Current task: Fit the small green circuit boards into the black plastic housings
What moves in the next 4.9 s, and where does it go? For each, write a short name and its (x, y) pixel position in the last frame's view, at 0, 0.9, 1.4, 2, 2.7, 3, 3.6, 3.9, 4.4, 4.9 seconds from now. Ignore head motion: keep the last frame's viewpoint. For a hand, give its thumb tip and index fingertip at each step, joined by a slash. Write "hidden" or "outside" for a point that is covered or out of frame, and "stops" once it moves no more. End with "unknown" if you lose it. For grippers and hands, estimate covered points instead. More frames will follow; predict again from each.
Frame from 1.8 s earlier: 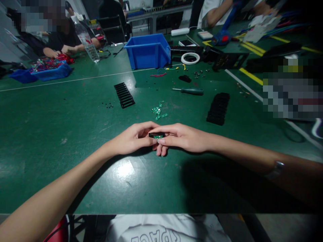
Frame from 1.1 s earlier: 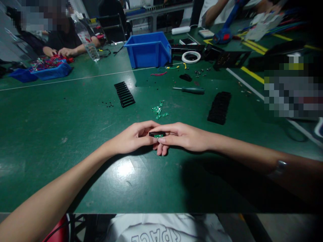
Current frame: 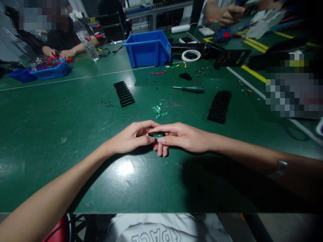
left hand: (158, 141)/(167, 133) (159, 136)/(166, 132) (161, 138)/(169, 133) (161, 138)/(169, 133) (161, 139)/(170, 135) (161, 139)/(170, 134) (161, 138)/(170, 129) (161, 137)/(169, 130) (160, 137)/(170, 128) (159, 138)/(167, 125)
right hand: (158, 140)/(145, 134) (157, 142)/(149, 141) (158, 146)/(150, 146) (158, 145)/(152, 146) (157, 145)/(151, 146) (157, 145)/(153, 147) (158, 143)/(154, 145) (158, 143)/(154, 145) (158, 144)/(154, 146) (158, 143)/(150, 142)

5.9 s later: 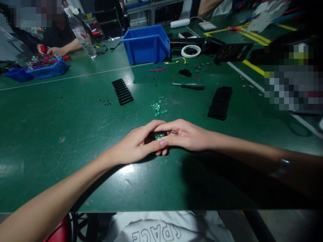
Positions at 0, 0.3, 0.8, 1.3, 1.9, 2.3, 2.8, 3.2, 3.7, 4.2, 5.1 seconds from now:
left hand: (169, 145)/(174, 129) (169, 142)/(173, 129) (169, 142)/(175, 131) (165, 140)/(173, 128) (163, 139)/(172, 129) (163, 139)/(173, 132) (163, 138)/(172, 131) (163, 138)/(170, 131) (159, 144)/(171, 131) (160, 141)/(171, 131) (160, 141)/(171, 134)
right hand: (157, 143)/(146, 139) (158, 142)/(147, 138) (158, 143)/(147, 138) (158, 143)/(146, 138) (157, 143)/(146, 140) (158, 145)/(146, 139) (157, 143)/(146, 138) (158, 143)/(145, 139) (159, 142)/(146, 137) (159, 142)/(145, 135) (160, 141)/(146, 132)

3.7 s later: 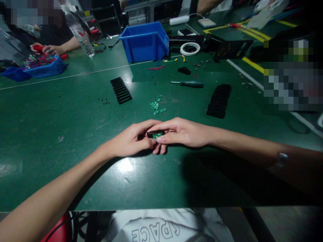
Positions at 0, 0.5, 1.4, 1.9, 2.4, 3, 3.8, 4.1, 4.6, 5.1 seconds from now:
black plastic housing with green circuit board: (156, 134) (156, 134) (156, 133) (156, 133) (155, 132) (156, 132) (156, 131) (157, 126) (161, 133) (159, 133)
left hand: (157, 142)/(170, 130) (158, 140)/(169, 130) (158, 139)/(169, 132) (159, 140)/(170, 132) (158, 139)/(167, 127) (156, 133)/(167, 125) (155, 127)/(165, 122) (154, 132)/(157, 112) (159, 145)/(162, 121) (160, 145)/(163, 125)
right hand: (157, 141)/(144, 136) (157, 140)/(144, 134) (158, 139)/(144, 131) (157, 141)/(143, 132) (156, 132)/(143, 132) (156, 130)/(143, 132) (156, 128)/(146, 133) (157, 124)/(148, 123) (159, 122)/(158, 135) (158, 123)/(159, 135)

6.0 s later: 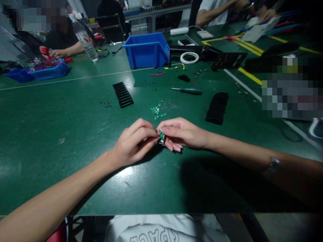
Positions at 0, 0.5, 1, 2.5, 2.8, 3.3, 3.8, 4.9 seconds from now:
left hand: (156, 141)/(159, 137) (152, 135)/(150, 141) (154, 140)/(159, 133) (159, 147)/(162, 134) (159, 148)/(163, 135) (161, 151)/(164, 138) (163, 152)/(166, 139) (161, 152)/(166, 141)
right hand: (159, 130)/(159, 139) (159, 131)/(159, 139) (159, 131)/(160, 139) (162, 137)/(155, 140) (161, 137)/(157, 142) (160, 144)/(161, 146) (160, 145)/(162, 146) (161, 149)/(162, 147)

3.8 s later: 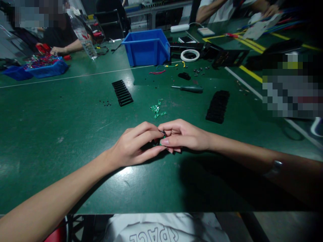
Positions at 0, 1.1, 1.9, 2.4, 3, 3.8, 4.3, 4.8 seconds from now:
left hand: (163, 150)/(166, 138) (161, 151)/(166, 139) (162, 152)/(167, 141) (162, 152)/(166, 139) (162, 152)/(166, 140) (163, 155)/(165, 146) (162, 151)/(162, 142) (161, 149)/(161, 139)
right hand: (160, 144)/(161, 145) (161, 148)/(162, 146) (160, 147)/(164, 147) (161, 143)/(163, 145) (162, 145)/(162, 146) (164, 148)/(170, 150) (161, 143)/(161, 145) (161, 141)/(156, 142)

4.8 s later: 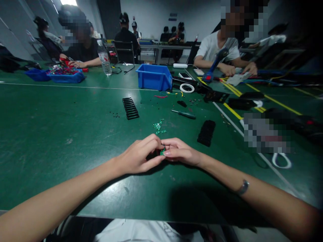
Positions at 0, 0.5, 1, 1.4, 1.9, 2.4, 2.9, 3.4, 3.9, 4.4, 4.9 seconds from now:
right hand: (164, 154)/(158, 154) (160, 155)/(155, 153) (164, 164)/(163, 161) (163, 159)/(157, 158) (160, 156)/(155, 153) (159, 157)/(157, 156) (160, 155)/(159, 156) (160, 156)/(159, 156) (161, 156)/(161, 157) (161, 155)/(161, 158) (162, 153)/(161, 158)

